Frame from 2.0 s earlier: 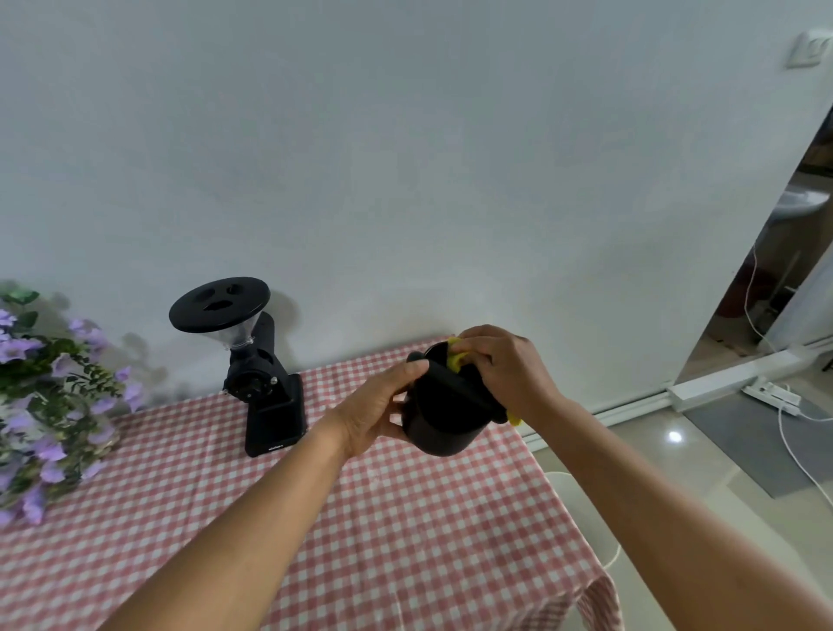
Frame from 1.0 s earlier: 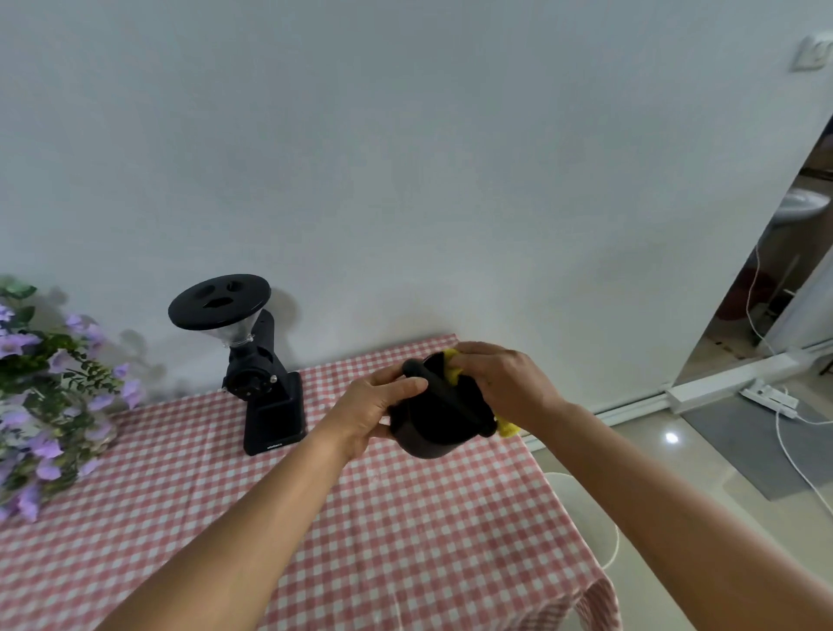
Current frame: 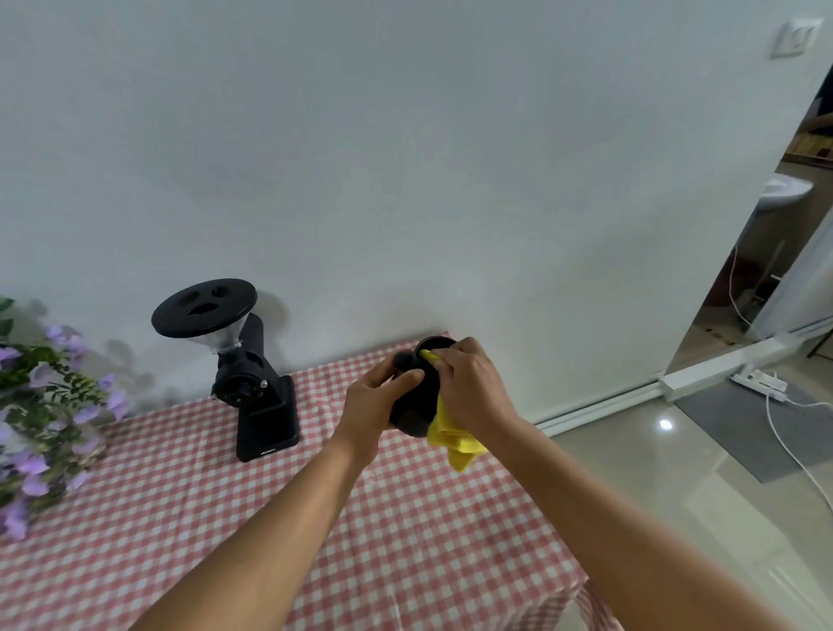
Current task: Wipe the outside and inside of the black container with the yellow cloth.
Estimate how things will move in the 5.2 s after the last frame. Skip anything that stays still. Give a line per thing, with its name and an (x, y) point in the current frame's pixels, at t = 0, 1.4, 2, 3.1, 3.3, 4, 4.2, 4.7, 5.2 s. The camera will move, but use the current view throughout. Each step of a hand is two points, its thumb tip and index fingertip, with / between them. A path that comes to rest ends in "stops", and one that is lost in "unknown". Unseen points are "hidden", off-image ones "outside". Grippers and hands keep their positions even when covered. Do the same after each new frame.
black round container with crossbar: (419, 389) (425, 402) (431, 367) (409, 388) (407, 396) (412, 388) (413, 384) (420, 382) (410, 387)
yellow cloth: (454, 436) (481, 374) (417, 466) (441, 423) (444, 433) (441, 430) (441, 437) (440, 437) (464, 413)
left hand: (421, 376)/(420, 356) (418, 373)/(412, 360) (415, 362)/(404, 346) (401, 370)/(405, 351) (405, 381)/(409, 358) (399, 369)/(402, 351) (397, 365)/(402, 350) (398, 368)/(402, 355) (396, 363)/(397, 346)
right hand: (439, 355)/(429, 360) (451, 409)/(427, 387) (421, 402)/(413, 377) (432, 351)/(419, 357) (431, 355)/(426, 364) (428, 359)/(413, 349) (416, 370)/(403, 360) (410, 399)/(402, 387) (451, 377)/(439, 354)

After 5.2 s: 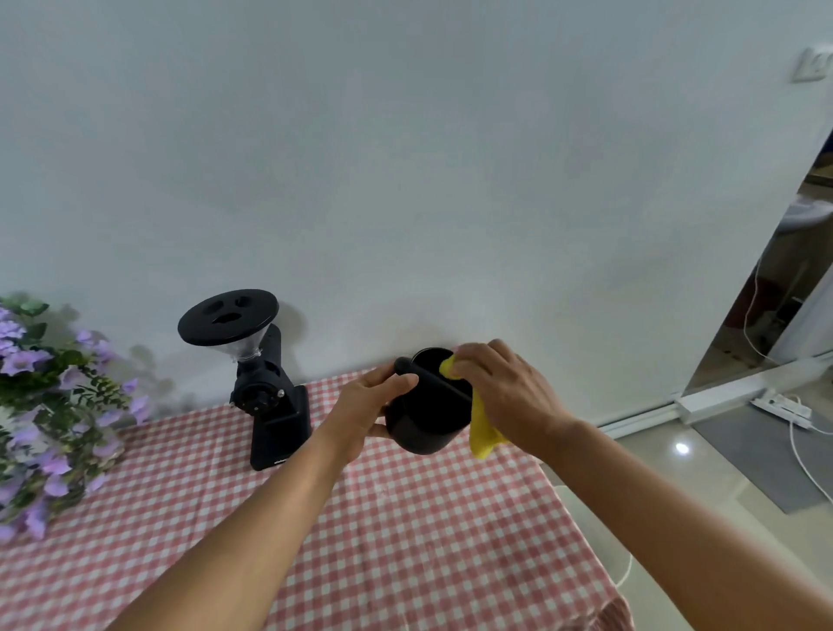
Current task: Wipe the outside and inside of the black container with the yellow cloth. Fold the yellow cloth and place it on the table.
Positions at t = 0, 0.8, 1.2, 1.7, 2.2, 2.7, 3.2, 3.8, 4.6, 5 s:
black round container with crossbar: (428, 402) (426, 390) (422, 396) (421, 411) (400, 482) (374, 488) stops
yellow cloth: (482, 429) (465, 452) (470, 476) (460, 457) (440, 526) (409, 521) (421, 513) (483, 495) (554, 527) (579, 532)
left hand: (415, 377)/(416, 360) (409, 370)/(396, 361) (408, 380)/(395, 372) (399, 398)/(393, 388) (381, 492)/(379, 475) (356, 506)/(350, 489) (355, 496)/(333, 482) (468, 473)/(480, 465) (542, 548)/(536, 523) (537, 524)/(531, 514)
right hand: (470, 393)/(458, 370) (463, 407)/(450, 388) (449, 421)/(432, 397) (464, 386)/(469, 413) (430, 460)/(437, 481) (403, 474)/(402, 470) (416, 474)/(421, 463) (496, 460)/(482, 458) (575, 490)/(572, 489) (590, 482)/(589, 486)

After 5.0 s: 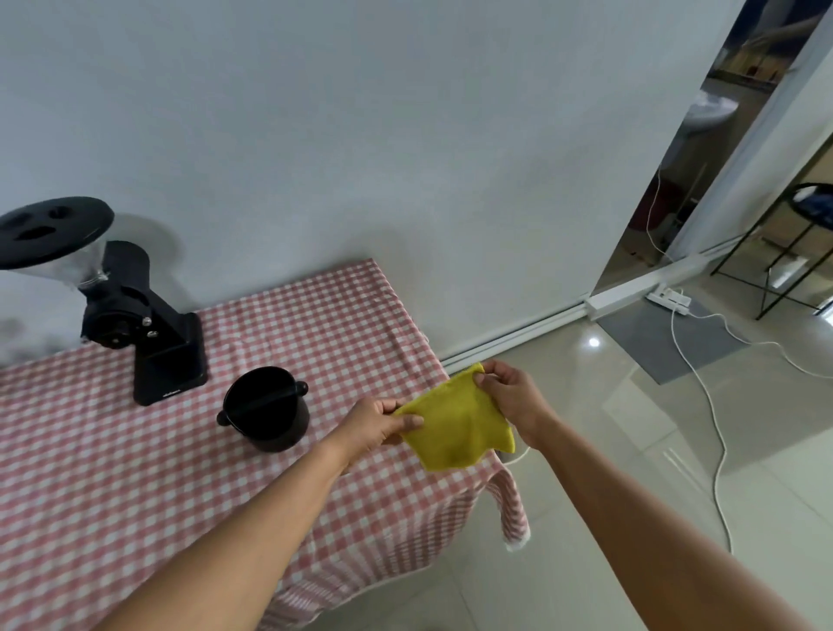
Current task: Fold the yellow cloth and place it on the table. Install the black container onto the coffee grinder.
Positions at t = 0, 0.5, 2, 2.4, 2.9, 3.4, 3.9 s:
black round container with crossbar: (265, 409) (265, 409) (265, 409) (266, 406) (170, 399) (153, 402) (152, 403)
yellow cloth: (457, 422) (438, 458) (407, 428) stops
left hand: (423, 420)/(421, 411) (401, 454)/(398, 436) (225, 416)/(210, 407) (224, 416)/(219, 406) (128, 406)/(122, 398) (106, 405)/(103, 399) (113, 408)/(104, 400)
right hand: (474, 376)/(472, 379) (453, 411)/(450, 410) (296, 382)/(308, 374) (293, 380)/(286, 380) (196, 369)/(194, 363) (176, 374)/(178, 368) (169, 376)/(179, 374)

